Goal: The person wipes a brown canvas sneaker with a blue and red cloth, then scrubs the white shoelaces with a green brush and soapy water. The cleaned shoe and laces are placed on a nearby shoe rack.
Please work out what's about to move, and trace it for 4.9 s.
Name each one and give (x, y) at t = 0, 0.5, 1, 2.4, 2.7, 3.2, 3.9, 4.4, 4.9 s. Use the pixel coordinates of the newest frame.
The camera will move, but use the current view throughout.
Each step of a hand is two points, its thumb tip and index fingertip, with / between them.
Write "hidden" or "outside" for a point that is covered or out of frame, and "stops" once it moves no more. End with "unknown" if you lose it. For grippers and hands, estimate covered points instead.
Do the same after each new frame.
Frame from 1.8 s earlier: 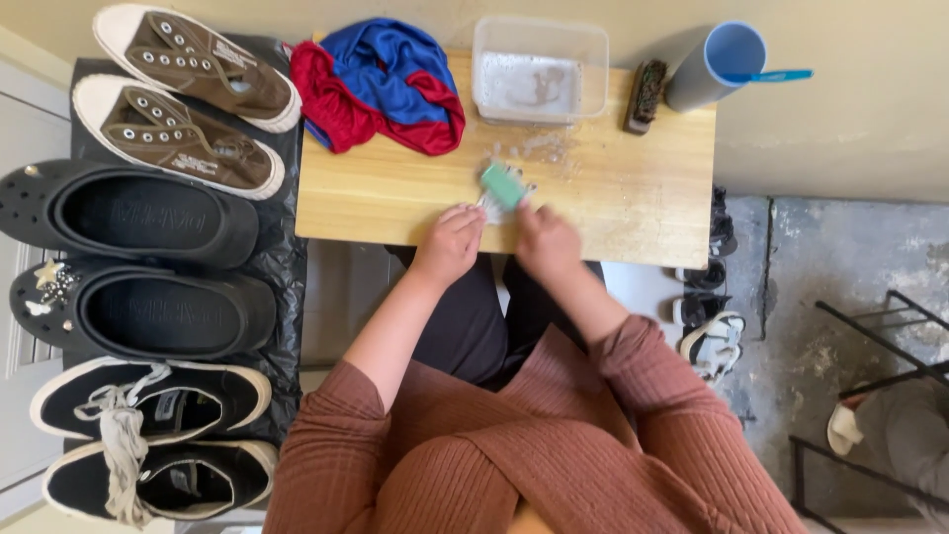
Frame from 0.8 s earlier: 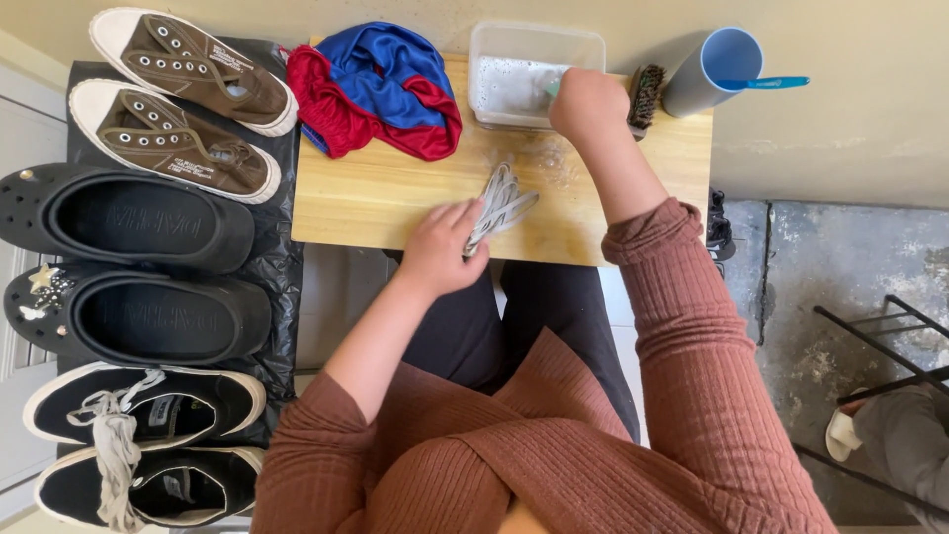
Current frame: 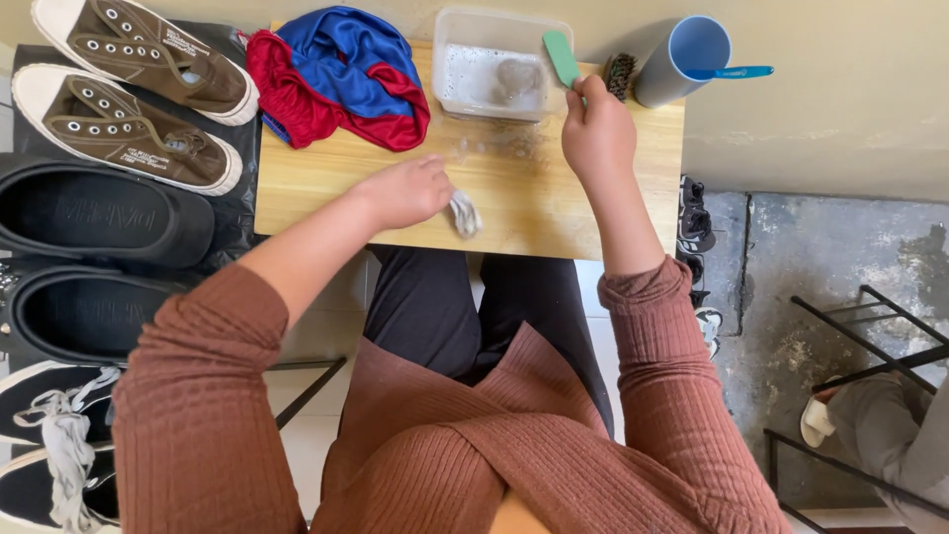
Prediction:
green scrub brush: (562, 61) (479, 202) (486, 194) (519, 191) (521, 191) (496, 220) (530, 181) (478, 225) (538, 182)
bundle of white shoelaces: (463, 211) (469, 207) (468, 207) (480, 206) (484, 205) (488, 201) (486, 203) (495, 200) (490, 206)
left hand: (437, 194)/(445, 191) (455, 226)/(459, 207) (453, 227)/(461, 214) (457, 231)/(462, 223) (457, 238)/(464, 221) (461, 241)/(464, 233) stops
right hand: (574, 97)/(574, 95) (499, 243)/(496, 221) (504, 246)/(500, 219) (530, 241)/(526, 212) (529, 239)/(528, 215) (520, 256)/(514, 226) (541, 237)/(538, 206) (511, 262)/(506, 234) (542, 230)/(542, 204)

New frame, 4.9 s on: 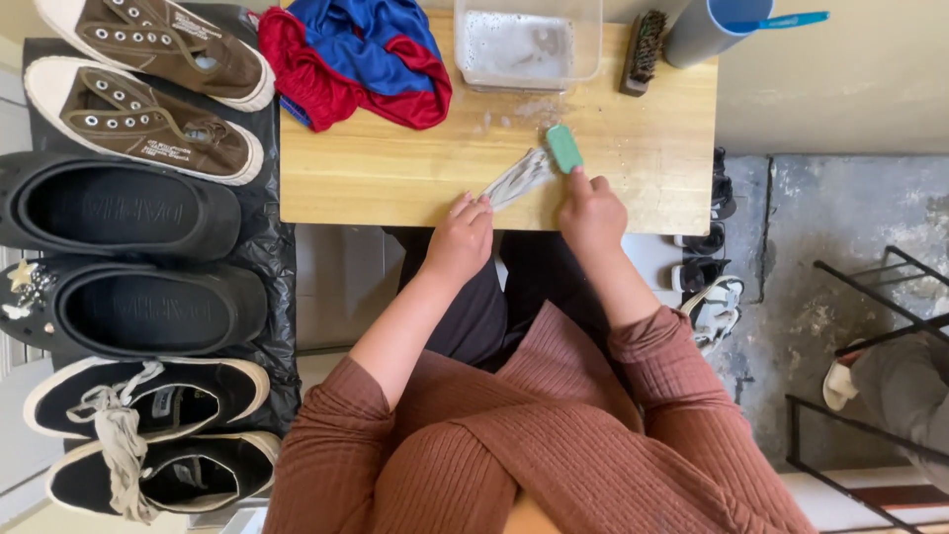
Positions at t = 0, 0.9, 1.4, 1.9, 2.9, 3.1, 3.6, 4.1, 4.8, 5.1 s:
green scrub brush: (565, 151) (554, 158) (563, 96) (535, 39) (546, 162) (545, 165) (520, 185) (549, 160) (553, 148) (530, 173)
right hand: (569, 202)/(569, 174) (564, 212)/(564, 181) (573, 143)/(574, 125) (560, 50)/(554, 63) (554, 203)/(557, 207) (554, 200)/(558, 198) (540, 217)/(541, 213) (560, 198)/(564, 189) (563, 189)/(567, 182) (549, 206)/(548, 195)

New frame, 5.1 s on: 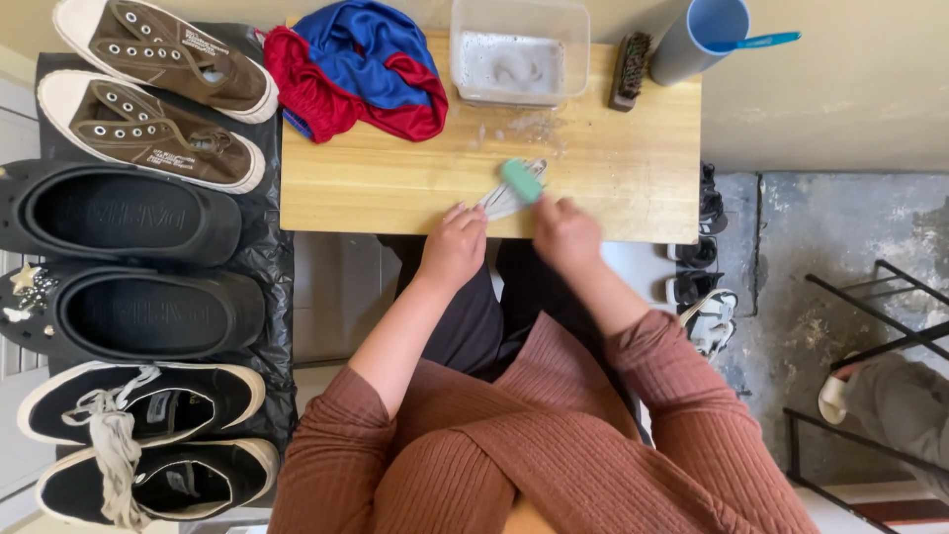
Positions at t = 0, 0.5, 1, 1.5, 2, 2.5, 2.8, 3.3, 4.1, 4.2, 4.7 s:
green scrub brush: (523, 184) (544, 174) (500, 191) (516, 188) (562, 173) (548, 60) (577, 30) (524, 169) (536, 159) (490, 200) (545, 171)
bundle of white shoelaces: (506, 197) (509, 193) (523, 187) (506, 197) (512, 193) (508, 191) (501, 188) (495, 188) (497, 185) (509, 181) (500, 186)
left hand: (484, 227)/(487, 221) (485, 224)/(486, 222) (483, 225)/(485, 223) (483, 225)/(485, 222) (485, 225)/(485, 224) (480, 206)/(481, 202) (479, 210)/(466, 182) (475, 211)/(480, 204) stops
right hand: (542, 215)/(541, 204) (552, 205)/(556, 198) (525, 220)/(526, 213) (537, 218)/(539, 209) (569, 201)/(575, 200) (568, 69)/(570, 66) (593, 55)/(602, 75) (541, 199)/(545, 203) (538, 199)/(542, 199) (521, 219)/(521, 217) (555, 206)/(560, 195)

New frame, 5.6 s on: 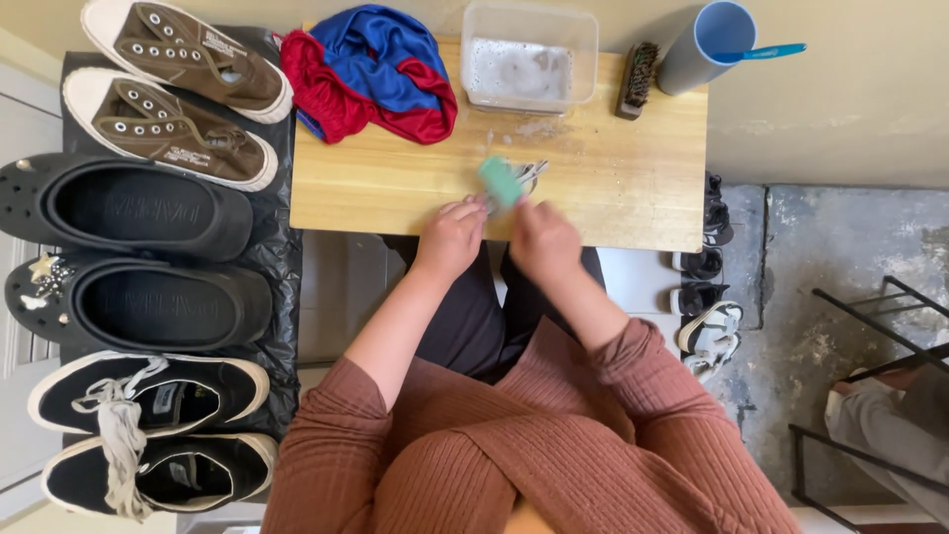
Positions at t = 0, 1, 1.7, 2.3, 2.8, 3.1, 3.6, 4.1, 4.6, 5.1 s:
green scrub brush: (503, 184) (557, 162) (597, 169) (568, 193) (586, 194) (502, 179) (540, 74) (529, 85) stops
bundle of white shoelaces: (516, 184) (510, 191) (511, 174) (475, 172) (291, 138) (254, 124) (307, 186) (269, 215) (196, 134) (209, 76)
left hand: (479, 218)/(485, 215) (483, 218)/(488, 213) (488, 200)/(484, 203) (469, 173)/(464, 166) (285, 140)/(273, 135) (248, 137)/(241, 131) (301, 198)/(292, 186) (269, 232)/(262, 217) (191, 174)/(192, 171) (218, 123)/(209, 111)
right hand: (523, 216)/(524, 212) (562, 192)/(568, 193) (605, 196)/(600, 208) (580, 212)/(586, 222) (598, 213)/(604, 224) (528, 200)/(527, 190) (570, 82)/(564, 84) (308, 242)/(238, 167) (219, 123)/(187, 110) (225, 66)/(205, 61)

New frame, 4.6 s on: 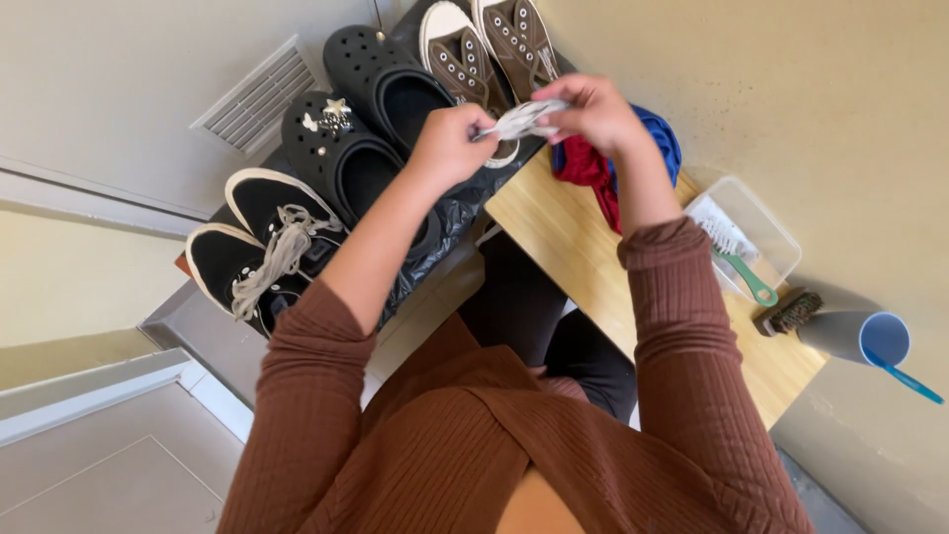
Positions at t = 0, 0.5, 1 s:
bundle of white shoelaces: (525, 120) (523, 70) (505, 76)
left hand: (493, 137)/(496, 136) (497, 99)/(499, 88) (447, 178)/(446, 144)
right hand: (540, 124)/(532, 102) (537, 72)/(529, 59) (640, 109)/(625, 100)

